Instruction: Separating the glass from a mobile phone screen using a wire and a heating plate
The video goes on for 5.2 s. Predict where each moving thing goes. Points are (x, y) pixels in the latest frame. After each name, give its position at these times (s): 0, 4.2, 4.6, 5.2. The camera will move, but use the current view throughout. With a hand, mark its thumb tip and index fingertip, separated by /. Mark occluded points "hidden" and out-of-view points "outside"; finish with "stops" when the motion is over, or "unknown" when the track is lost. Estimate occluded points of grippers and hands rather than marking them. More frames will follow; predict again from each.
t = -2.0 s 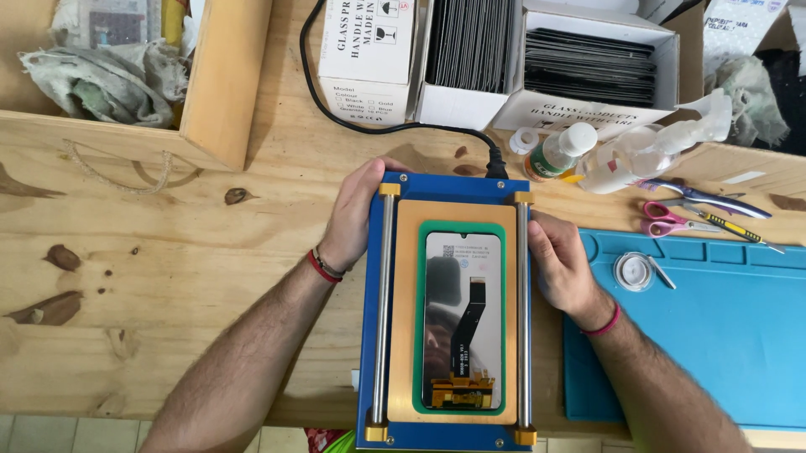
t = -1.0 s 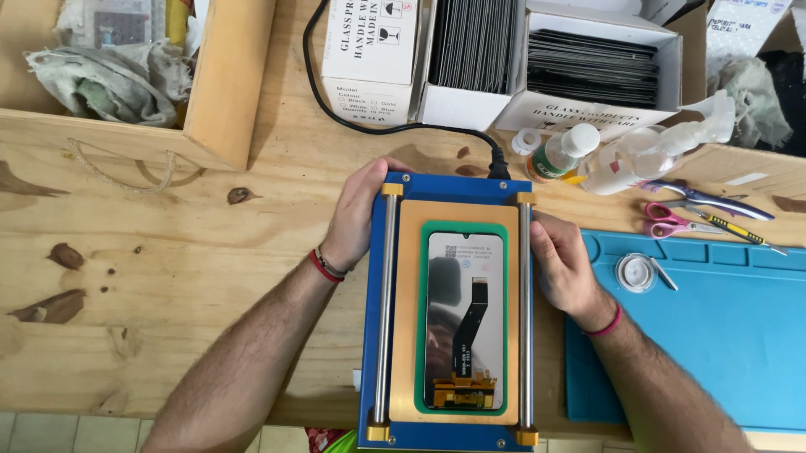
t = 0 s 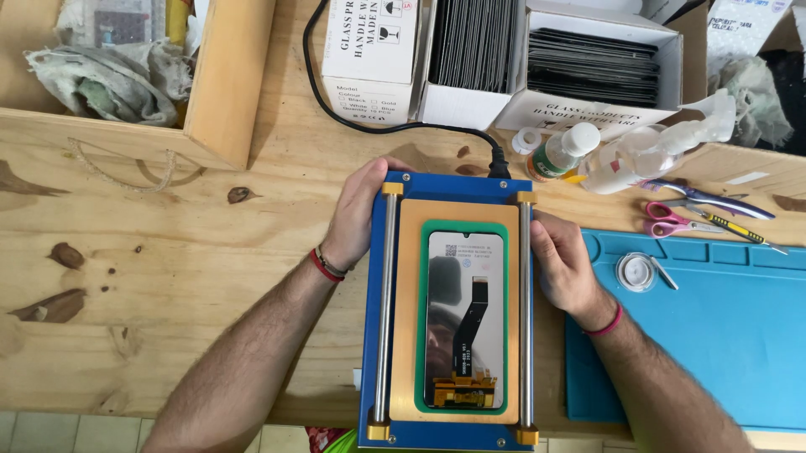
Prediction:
small round white wire spool: (635, 271) (635, 271) (635, 271) (656, 285)
right hand: (535, 223)/(534, 261) (737, 360)/(714, 353) (679, 298)/(693, 277) (652, 286)/(658, 273)

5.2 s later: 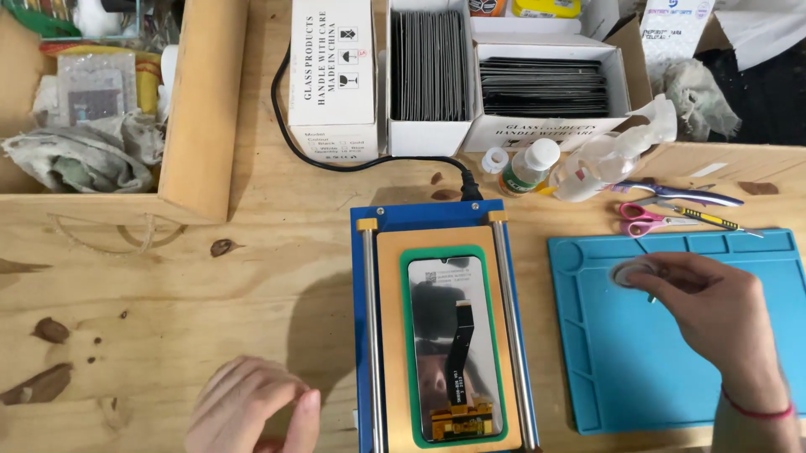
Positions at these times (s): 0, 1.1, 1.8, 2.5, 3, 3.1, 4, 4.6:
small round white wire spool: (633, 273) (328, 290) (318, 294) (324, 315) (325, 293) (324, 308) (318, 289) (313, 294)
short metal rod wire handle: (652, 296) (530, 267) hidden hidden hidden hidden hidden (553, 285)
left hand: (312, 384)/(312, 400) (351, 286)/(359, 263) (366, 288)/(363, 284) (357, 322)/(367, 321) (364, 282)/(358, 298) (365, 300)/(356, 317) (360, 276)/(346, 299) (353, 279)/(337, 301)
right hand: (630, 275)/(634, 261) (536, 258)/(532, 256) (545, 256)/(545, 253) (571, 269)/(582, 288) (557, 260)/(568, 279) (552, 257)/(560, 269) (553, 278)/(558, 280) (538, 272)/(541, 278)

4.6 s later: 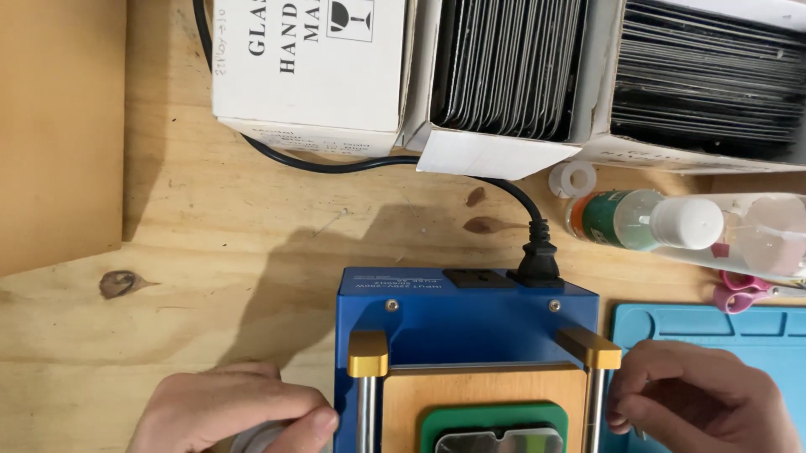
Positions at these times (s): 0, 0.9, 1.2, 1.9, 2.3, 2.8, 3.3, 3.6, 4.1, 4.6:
small round white wire spool: (262, 442) hidden hidden hidden hidden hidden (241, 427) (277, 430) (261, 430) (282, 430)
left hand: (333, 404)/(304, 439) (290, 428)/(286, 447) unknown
right hand: (620, 403)/(619, 405) (603, 399)/(605, 405) (590, 408)/(598, 417) (663, 408)/(668, 369) (758, 409)/(747, 349) (763, 405)/(750, 368) (607, 401)/(599, 395) (586, 403)/(592, 403) (583, 406)/(575, 409) (558, 404)/(558, 413)

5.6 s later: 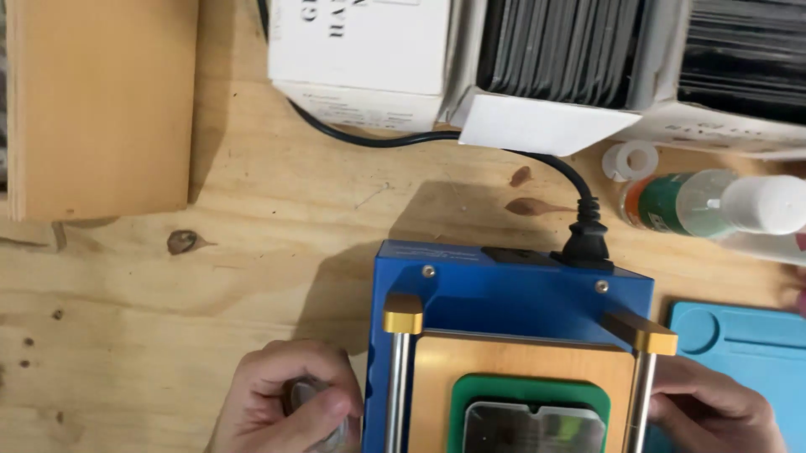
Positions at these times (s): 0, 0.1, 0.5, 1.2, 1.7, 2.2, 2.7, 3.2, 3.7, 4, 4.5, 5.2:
small round white wire spool: (315, 413) (312, 412) (318, 398) (303, 407) (291, 415) (275, 404) (307, 429) (324, 440) (317, 441) (325, 443) (339, 411) (322, 436)
short metal rod wire handle: hidden hidden hidden hidden hidden hidden (627, 438) (612, 452) outside outside outside outside
left hand: (346, 396)/(354, 416) (348, 390)/(353, 414) (376, 391)/(358, 417) (357, 397)/(337, 426) (342, 406)/(325, 434) (317, 397)/(308, 422) (305, 396)/(307, 415) (319, 400)/(320, 422) (311, 396)/(315, 409) (324, 401)/(322, 417) (360, 426)/(343, 408) (325, 395)/(334, 407)
right hand: (640, 396)/(628, 383) (644, 391)/(636, 380) (641, 396)/(635, 366) (678, 396)/(680, 365) (677, 392)/(665, 363) (655, 403)/(647, 379) (627, 416)/(612, 421) (611, 429)/(595, 436) (599, 441)/(588, 446) (588, 448)/outside (570, 450)/outside (612, 436)/(603, 445)

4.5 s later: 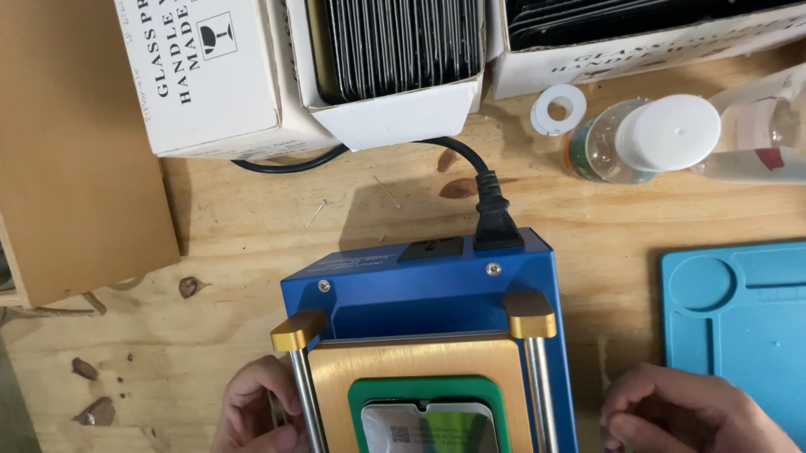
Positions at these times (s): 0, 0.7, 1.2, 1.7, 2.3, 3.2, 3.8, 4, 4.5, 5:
small round white wire spool: (281, 415) (284, 437) (289, 435) (274, 440) (270, 438) (263, 431) (275, 419) (281, 418) (290, 436) (288, 443)
short metal rod wire handle: (632, 448) (656, 450) (654, 413) (642, 395) hidden hidden (600, 415) (604, 425) (632, 425) (654, 437)
left hand: (297, 427)/(291, 411) (277, 401)/(301, 409) (300, 403)/(314, 415) (289, 411)/(308, 426) (290, 408)/(304, 427) (268, 404)/(291, 413) (277, 389)/(292, 395) (283, 388)/(298, 395) (299, 405)/(317, 415) (288, 416)/(319, 417)
right hand: (608, 424)/(607, 428) (645, 405)/(639, 417) (669, 378)/(653, 382) (650, 362)/(638, 351) (615, 372)/(609, 365) (586, 398)/(584, 389) (599, 385)/(599, 387) (599, 388)/(599, 390) (618, 380)/(618, 390) (638, 386)/(635, 394)

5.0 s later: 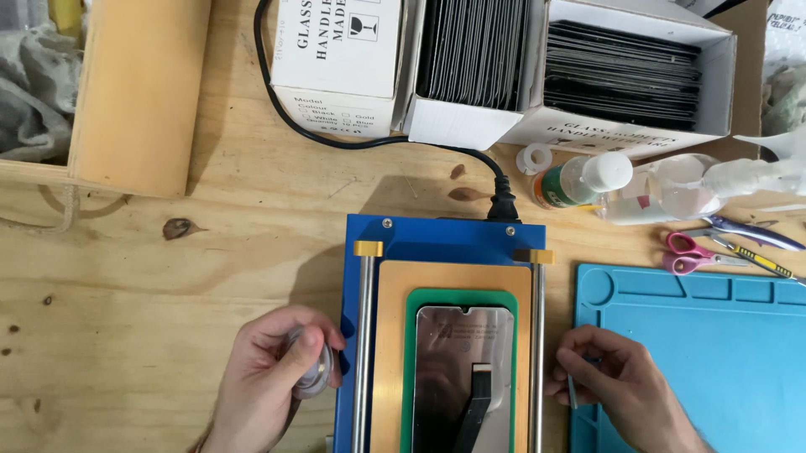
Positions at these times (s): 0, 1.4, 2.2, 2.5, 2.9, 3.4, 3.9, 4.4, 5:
small round white wire spool: (311, 362) (288, 379) (261, 399) (253, 400) (237, 405) (243, 394) (264, 390) (283, 384) (296, 384)
short metal rod wire handle: (572, 388) (563, 366) (557, 357) (557, 355) (560, 354) (552, 360) (546, 376) (546, 387) (547, 401)
left hand: (323, 332)/(338, 346) (311, 341)/(317, 368) (285, 357)/(293, 381) (276, 360)/(283, 383) (258, 367)/(267, 385) (247, 355)/(262, 372) (268, 348)/(274, 363) (289, 345)/(295, 365) (302, 341)/(309, 359)
right hand: (564, 351)/(559, 359) (557, 335)/(552, 339) (550, 324)/(547, 330) (550, 324)/(545, 329) (551, 325)/(546, 332) (549, 334)/(541, 337) (546, 350)/(539, 353) (545, 361)/(542, 369) (545, 369)/(541, 377)

